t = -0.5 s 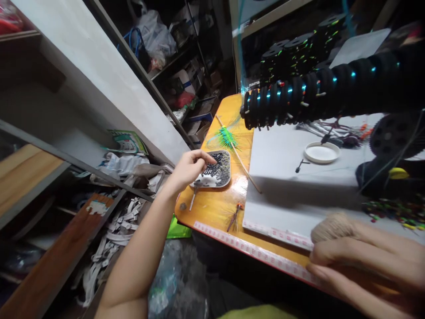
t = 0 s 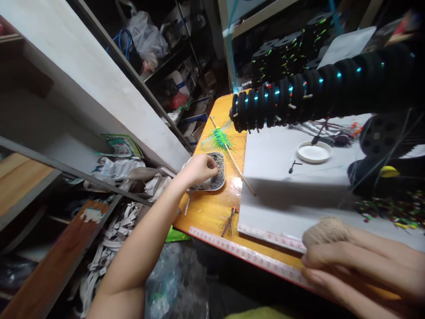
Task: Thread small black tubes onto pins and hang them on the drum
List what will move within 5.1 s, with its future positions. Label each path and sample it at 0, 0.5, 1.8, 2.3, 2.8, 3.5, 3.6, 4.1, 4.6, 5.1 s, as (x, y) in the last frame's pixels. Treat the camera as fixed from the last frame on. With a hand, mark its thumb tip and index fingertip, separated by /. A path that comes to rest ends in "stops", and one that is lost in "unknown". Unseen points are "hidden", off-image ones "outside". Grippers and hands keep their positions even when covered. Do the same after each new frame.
bare wire pin bundle with white handle: (211, 201) (246, 240) (265, 287) (262, 312) outside outside hidden hidden hidden outside
left hand: (216, 172)/(217, 173) (275, 231)/(261, 239) (289, 269)/(287, 284) (293, 297)/(281, 307) (298, 308)/outside outside outside outside unknown

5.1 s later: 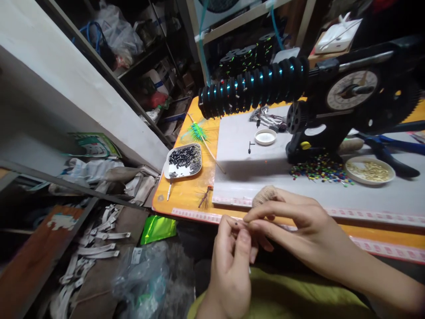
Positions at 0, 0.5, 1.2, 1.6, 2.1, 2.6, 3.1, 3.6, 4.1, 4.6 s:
orange-tipped pin bundle: (206, 195) (206, 195) (206, 195) (206, 195) (206, 195) (204, 192) (212, 215) (239, 224) (232, 240) (244, 258)
bare wire pin bundle with white handle: (250, 269) hidden hidden (237, 263) (216, 245) (201, 231) (189, 221) (221, 241) (214, 255) (212, 231)
left hand: (245, 225)/(253, 237) (243, 229)/(250, 234) (230, 241)/(237, 246) (226, 235)/(235, 244) (172, 180)/(172, 190) (213, 194)/(207, 195) (210, 209)/(208, 213) (244, 224)/(242, 227) (231, 234)/(235, 240) (231, 249)/(241, 247)
right hand: (252, 219)/(247, 229) (252, 223)/(246, 229) (263, 234)/(255, 237) (254, 235)/(247, 241) (268, 222)/(266, 227) (267, 216)/(267, 223) (250, 219)/(242, 223) (249, 217)/(243, 223) (257, 228)/(249, 231) (261, 240)/(250, 244)

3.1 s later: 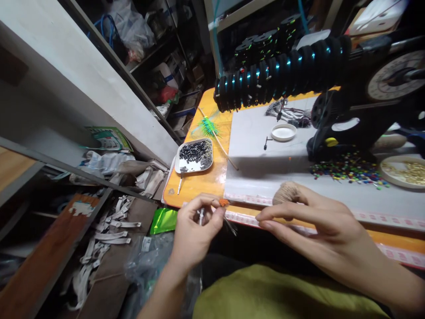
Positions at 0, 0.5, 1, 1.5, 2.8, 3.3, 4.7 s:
orange-tipped pin bundle: (225, 211) (255, 222) (247, 238) (260, 258) (208, 191) stops
bare wire pin bundle with white handle: (201, 215) (234, 238) (228, 251) (225, 228) (194, 205) (261, 259) (227, 227)
left hand: (223, 205)/(220, 209) (259, 223)/(257, 225) (246, 231)/(250, 238) (246, 247)/(256, 246) (203, 191)/(199, 189) (252, 225)/(261, 241) (252, 235)/(268, 238)
right hand: (267, 218)/(258, 221) (267, 216)/(260, 221) (274, 227)/(265, 230) (279, 241)/(267, 244) (273, 218)/(268, 225) (272, 225)/(265, 233) (271, 225)/(262, 229)

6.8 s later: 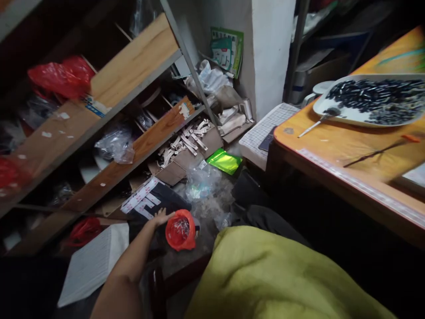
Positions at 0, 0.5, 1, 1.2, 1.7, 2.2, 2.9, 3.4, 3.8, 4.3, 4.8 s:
gray-tipped pin bundle with white handle: (319, 122) (319, 122) (319, 122) (319, 122) (319, 122) (319, 122) (319, 109) outside outside (419, 215) (422, 219)
left hand: (177, 205)/(175, 201) outside unknown

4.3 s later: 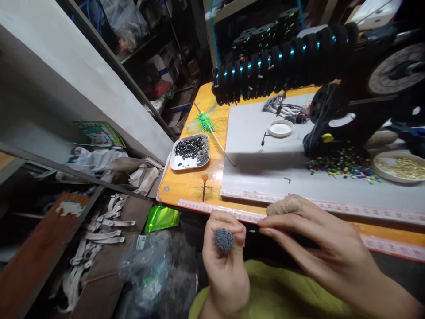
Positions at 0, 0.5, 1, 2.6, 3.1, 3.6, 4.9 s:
gray-tipped pin bundle with white handle: (223, 240) (225, 243) (230, 237) (194, 241) (164, 177) (167, 162) (209, 233)
left hand: (236, 228)/(242, 236) (237, 230)/(241, 236) (243, 228)/(249, 234) (225, 230)/(229, 230) (179, 167)/(184, 164) (183, 163)/(184, 163) (255, 220)/(232, 200)

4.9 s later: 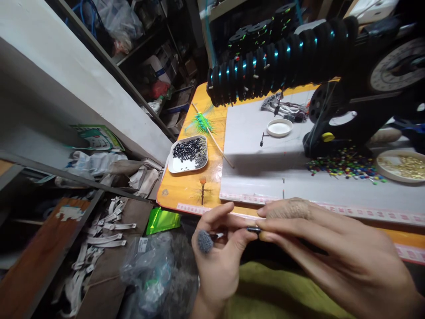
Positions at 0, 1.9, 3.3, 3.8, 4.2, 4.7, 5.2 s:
gray-tipped pin bundle with white handle: (207, 241) (210, 284) (228, 225) (226, 239) (227, 221) (239, 228) (238, 225)
left hand: (254, 226)/(229, 206) (232, 246)/(230, 230) (243, 222)/(242, 231) (249, 232)/(247, 237) (248, 226)/(253, 235) (263, 232)/(264, 232) (250, 227)/(263, 238)
right hand: (271, 231)/(256, 230) (277, 252)/(248, 252) (271, 222)/(265, 224) (280, 228)/(274, 233) (283, 229)/(276, 231) (283, 235)/(267, 233) (276, 235)/(270, 240)

